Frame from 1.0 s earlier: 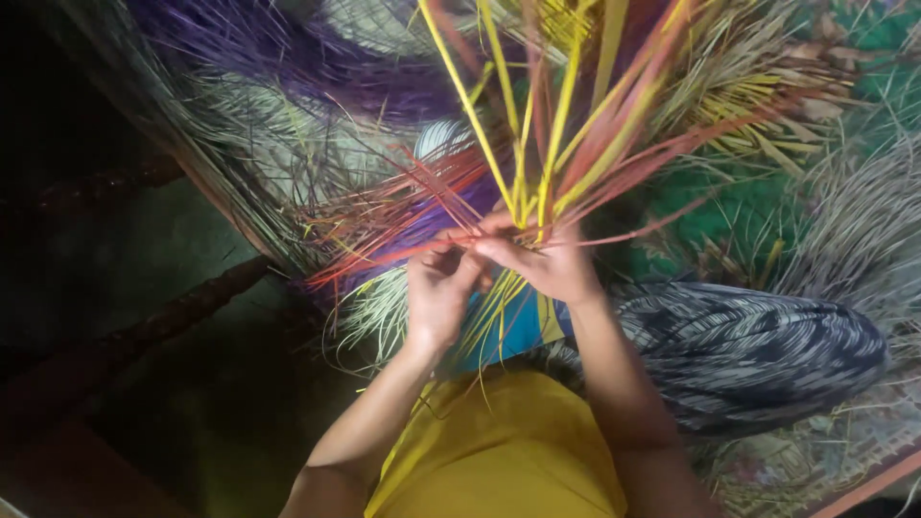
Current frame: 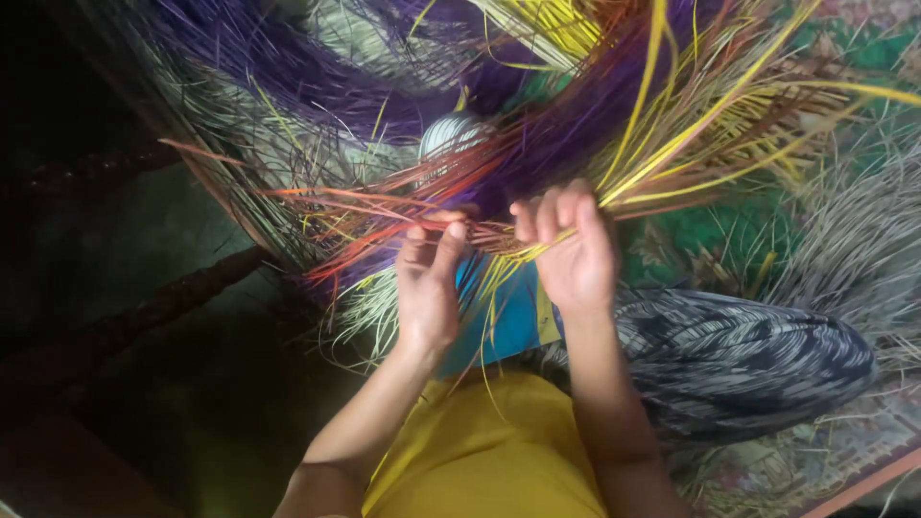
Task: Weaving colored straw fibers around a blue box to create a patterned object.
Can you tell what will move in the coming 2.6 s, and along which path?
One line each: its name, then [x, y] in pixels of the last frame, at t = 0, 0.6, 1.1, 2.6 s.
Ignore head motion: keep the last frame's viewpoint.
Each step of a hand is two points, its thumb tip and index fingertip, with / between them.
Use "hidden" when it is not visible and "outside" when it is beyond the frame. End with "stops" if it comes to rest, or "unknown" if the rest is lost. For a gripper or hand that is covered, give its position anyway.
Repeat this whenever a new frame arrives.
partly woven bunch of red and yellow straws: [515, 239] [531, 241] [542, 241] [537, 222]
left hand: [462, 222]/[460, 213] [457, 236]/[454, 225] [481, 321]/[439, 195] [524, 239]/[526, 265]
right hand: [590, 200]/[569, 228] [642, 212]/[610, 231] [603, 176]/[585, 185] [547, 181]/[550, 165]

